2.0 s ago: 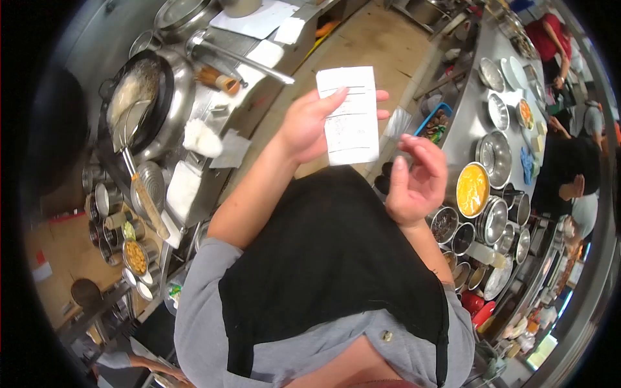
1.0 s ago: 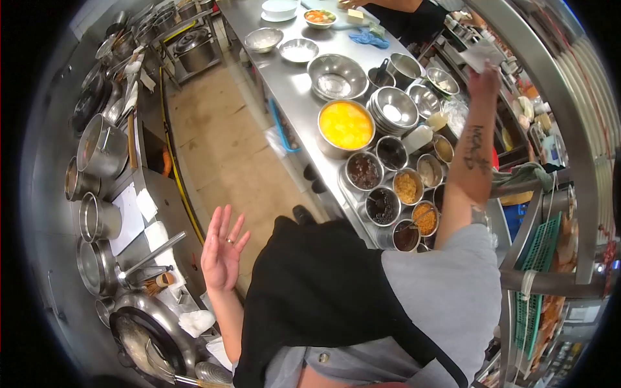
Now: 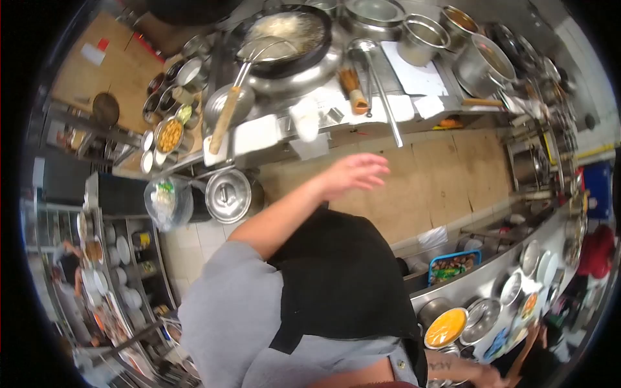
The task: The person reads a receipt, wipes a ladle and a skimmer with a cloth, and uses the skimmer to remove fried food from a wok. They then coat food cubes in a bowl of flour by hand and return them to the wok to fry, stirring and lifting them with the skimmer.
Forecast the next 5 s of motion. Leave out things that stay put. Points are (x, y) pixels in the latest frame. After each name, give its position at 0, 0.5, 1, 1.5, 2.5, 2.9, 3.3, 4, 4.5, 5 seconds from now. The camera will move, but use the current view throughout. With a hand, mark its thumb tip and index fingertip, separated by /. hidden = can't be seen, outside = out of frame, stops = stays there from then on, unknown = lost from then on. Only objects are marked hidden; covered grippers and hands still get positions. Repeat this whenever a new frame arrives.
wire mesh skimmer with wooden handle: (241, 76) (239, 75) (258, 42) (296, 21) (269, 36) (250, 56) (228, 66) (293, 13) (295, 28) outside
perforated steel strainer with handle: (229, 107) (229, 107) (229, 107) (229, 107) (233, 87) (222, 94) (217, 96) (225, 106) stops
small batch of golden fried pieces: hidden hidden hidden (244, 44) (227, 52) (219, 98) (216, 99) (227, 109) stops
left hand: (377, 167)/(384, 163) (224, 135)/(211, 125) (283, 91)/(285, 85) (279, 102)/(287, 94) (247, 122)/(244, 123) (238, 126)/(236, 127) (239, 133)/(236, 133) (226, 185)/(239, 184) (259, 239)/(266, 244) (247, 228)/(251, 232)
right hand: (520, 356)/(523, 363) (360, 168)/(358, 148) (280, 68)/(289, 70) (331, 42)/(335, 40) (305, 66)/(301, 58) (294, 92)/(293, 74) (271, 104)/(268, 81) (310, 36)/(310, 25) (311, 54)/(313, 44) (322, 34)/(332, 19)

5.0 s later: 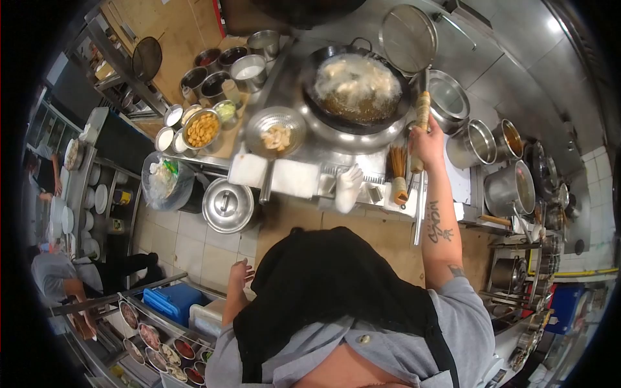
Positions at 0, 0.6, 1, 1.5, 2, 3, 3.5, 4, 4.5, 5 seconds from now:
wire mesh skimmer with wooden handle: (425, 81) (391, 105) (382, 103) (381, 101) (420, 76) (387, 103) (396, 91) (415, 104) (378, 113) (391, 88)
batch of pale battered pieces: (355, 78) (347, 77) (342, 81) (339, 86) (348, 89) (345, 81) (353, 90) (353, 90) (356, 87) (326, 90)
left hand: (245, 259)/(246, 261) (249, 267)/(251, 270) (248, 265)/(250, 268) (247, 265)/(249, 266) (246, 268)/(249, 270) (255, 256)/(256, 258) (261, 269)/(261, 270) (258, 271)/(256, 272) (255, 261)/(258, 263) (251, 264)/(253, 265)
right hand: (414, 128)/(427, 114) (394, 133)/(393, 129) (391, 122)/(387, 124) (393, 132)/(388, 126) (414, 120)/(425, 103) (387, 134)/(386, 129) (392, 138)/(402, 120) (405, 145)/(412, 132) (379, 142)/(378, 139) (392, 144)/(402, 119)

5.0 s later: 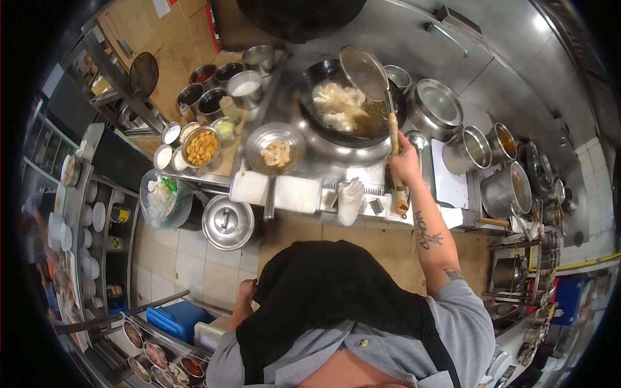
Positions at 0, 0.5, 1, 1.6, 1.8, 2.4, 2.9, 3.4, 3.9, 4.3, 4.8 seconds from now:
wire mesh skimmer with wooden handle: (389, 102) (357, 114) (329, 133) stops
perforated steel strainer with handle: (275, 149) (275, 149) (273, 148) (266, 129) (264, 131) (253, 115) (252, 127) (251, 107) (271, 151) (278, 149) (278, 149)
long steel ladle: (420, 170) (420, 170) (420, 170) (416, 188) (426, 177) (317, 120) (316, 121) (293, 165) (295, 170) (483, 227) outside
small batch of golden fried pieces: (276, 154) (276, 154) (273, 151) (266, 134) (262, 132) (253, 114) (255, 128) (254, 100) (259, 120) (477, 131) outside
left hand: (256, 280)/(258, 282) (258, 245)/(259, 245) (271, 196)/(272, 196) (267, 195)/(270, 189) (271, 193)/(270, 190) (270, 196)/(266, 185) (267, 197)/(265, 187) (268, 179)/(263, 174) (262, 204)/(255, 199) (339, 196)/(345, 186) (400, 251)/(406, 249)
right hand: (392, 156)/(400, 132) (359, 172)/(367, 141) (347, 194)/(351, 186) (415, 223)/(420, 219) (423, 209)/(432, 201) (353, 191)/(354, 165) (350, 196)/(353, 167) (334, 219)/(329, 191) (343, 206)/(325, 193) (451, 275)/(449, 254) outside

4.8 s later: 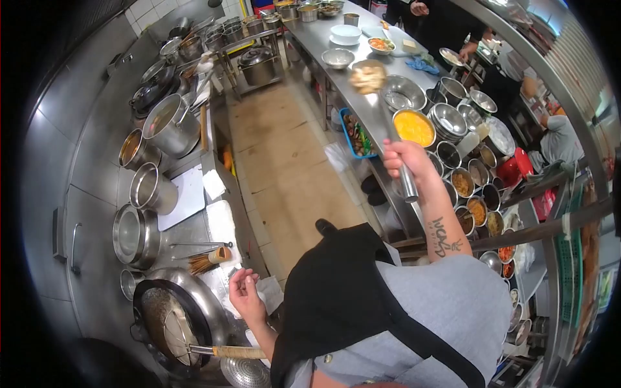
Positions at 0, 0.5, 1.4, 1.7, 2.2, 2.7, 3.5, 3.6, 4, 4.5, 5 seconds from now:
long steel ladle: (390, 131) (408, 103) (202, 232) stops
left hand: (248, 277)/(244, 270) (259, 266)/(256, 259) (292, 308)/(288, 300) (301, 301)/(301, 298) (283, 290)/(281, 291) (285, 293)/(284, 292) (291, 305)/(290, 304) (292, 302)/(292, 301) (276, 306)/(269, 316) (274, 303)/(268, 279) (275, 302)/(274, 282)
right hand: (387, 146)/(387, 143) (411, 159)/(416, 148) (227, 228)/(229, 221) (219, 197)/(209, 188) (202, 209)/(212, 197) (207, 212)/(202, 201) (215, 218)/(205, 211) (212, 209)/(204, 198) (284, 200)/(275, 194) (266, 291)/(258, 285) (273, 270)/(272, 262)

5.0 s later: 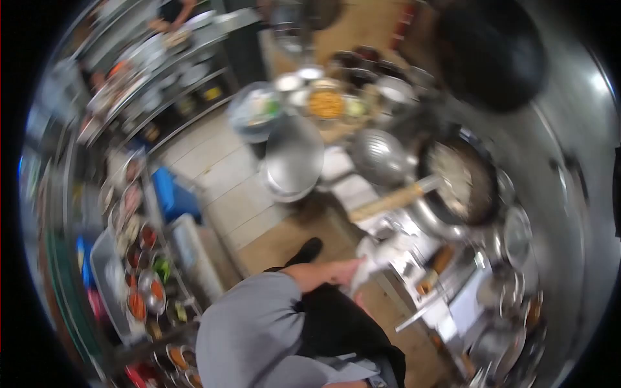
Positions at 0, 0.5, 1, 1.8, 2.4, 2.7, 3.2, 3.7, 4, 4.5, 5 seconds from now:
long steel ladle: (441, 294) (441, 294) (441, 294) (441, 294) (441, 294) (441, 294) (441, 294) (454, 285) (473, 288) (490, 288) (481, 293)
white paper towel: hidden hidden hidden hidden (415, 382) (397, 344) (422, 344) (439, 322) (474, 296) (486, 302) (468, 307)
left hand: (365, 257)/(370, 277) (369, 284)/(363, 286) (349, 296)/(343, 298) (371, 309)/(364, 311) (405, 383)/(437, 375) (373, 346)/(380, 342) (393, 327)/(391, 322) (434, 321)/(433, 319) (431, 327)/(433, 320) (436, 333)/(435, 330) (436, 342)/(439, 331)
right hand: (373, 290)/(374, 291) (362, 374)/(361, 379) unknown

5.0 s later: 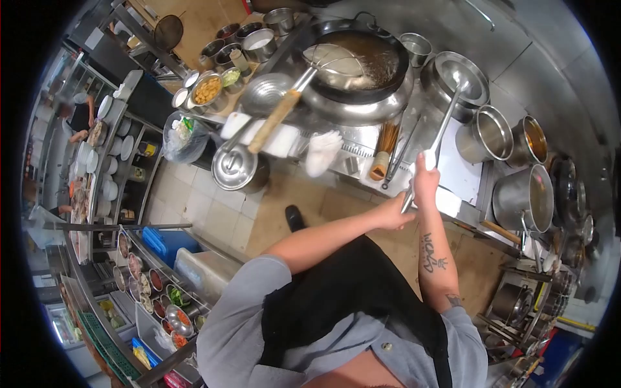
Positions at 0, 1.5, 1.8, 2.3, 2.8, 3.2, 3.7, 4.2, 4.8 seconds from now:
long steel ladle: (438, 141) (412, 159) (419, 167) (414, 166) stops
white paper towel: (427, 161) (403, 208) (395, 222) (400, 258) (381, 272) (274, 300) (246, 295) hidden hidden
left hand: (412, 218)/(411, 205) (288, 197)/(295, 193) (304, 221)/(309, 217) (320, 238)/(324, 232) (318, 254)/(328, 248) (274, 224)/(283, 222) (260, 207)/(270, 209) (261, 209)/(271, 212) (263, 214)/(272, 217)
right hand: (420, 155)/(414, 164) (408, 199)/(406, 202) (411, 213)/(403, 217) (412, 262)/(408, 253) (400, 275)/(393, 266) (287, 295)/(286, 297) (254, 289)/(252, 283) (236, 287)/(233, 277) (256, 291)/(252, 292)

